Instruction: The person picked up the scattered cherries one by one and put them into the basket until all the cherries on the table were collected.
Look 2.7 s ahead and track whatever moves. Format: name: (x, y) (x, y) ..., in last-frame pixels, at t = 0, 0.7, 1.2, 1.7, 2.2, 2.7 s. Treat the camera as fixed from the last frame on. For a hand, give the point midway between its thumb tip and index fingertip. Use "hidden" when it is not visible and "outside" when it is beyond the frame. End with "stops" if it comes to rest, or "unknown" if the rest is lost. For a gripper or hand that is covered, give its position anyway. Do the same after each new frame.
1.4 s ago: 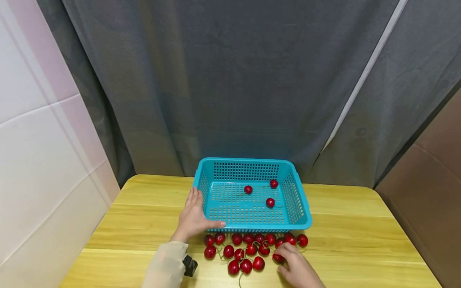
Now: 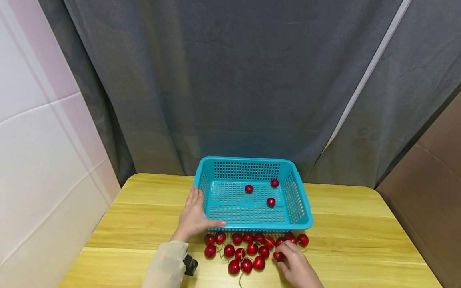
pair of red cherries: (274, 249) (274, 244) (272, 240) (273, 218) (268, 190) (252, 181)
right hand: (266, 257) (267, 254) (264, 250) (267, 227) (261, 198) (247, 187)

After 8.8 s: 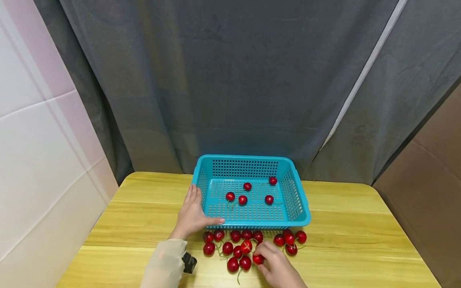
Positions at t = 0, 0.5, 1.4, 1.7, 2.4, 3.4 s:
pair of red cherries: (252, 253) (254, 251) (262, 224) (265, 208) (260, 183) (252, 178)
right hand: (246, 259) (247, 258) (255, 233) (257, 216) (252, 190) (246, 184)

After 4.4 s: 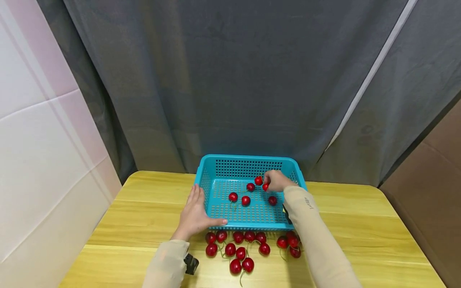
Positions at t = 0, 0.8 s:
pair of red cherries: (262, 184) (258, 196)

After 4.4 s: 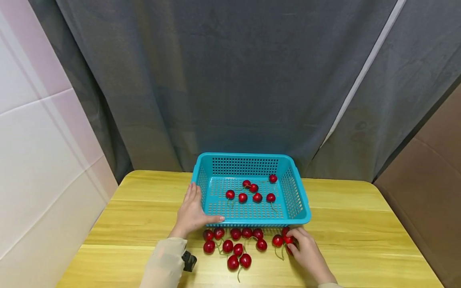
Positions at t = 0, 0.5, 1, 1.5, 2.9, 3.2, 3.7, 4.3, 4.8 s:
pair of red cherries: (282, 240) (283, 238) (283, 238) (281, 239) (277, 227) (276, 215) (274, 195) (269, 183) (267, 178)
right hand: (277, 239) (277, 236) (277, 234) (275, 238) (272, 226) (273, 214) (270, 193) (264, 181) (261, 176)

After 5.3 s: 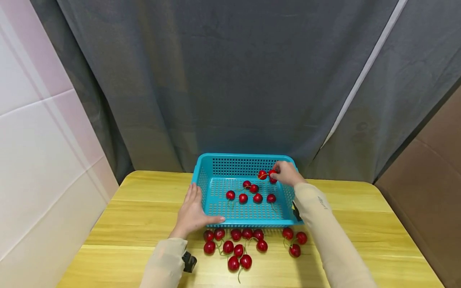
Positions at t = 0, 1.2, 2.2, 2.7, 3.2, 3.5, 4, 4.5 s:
pair of red cherries: (268, 174) (269, 183) (274, 185) stops
right hand: (262, 172) (264, 180) (261, 174) (273, 196) (277, 228) (276, 243) stops

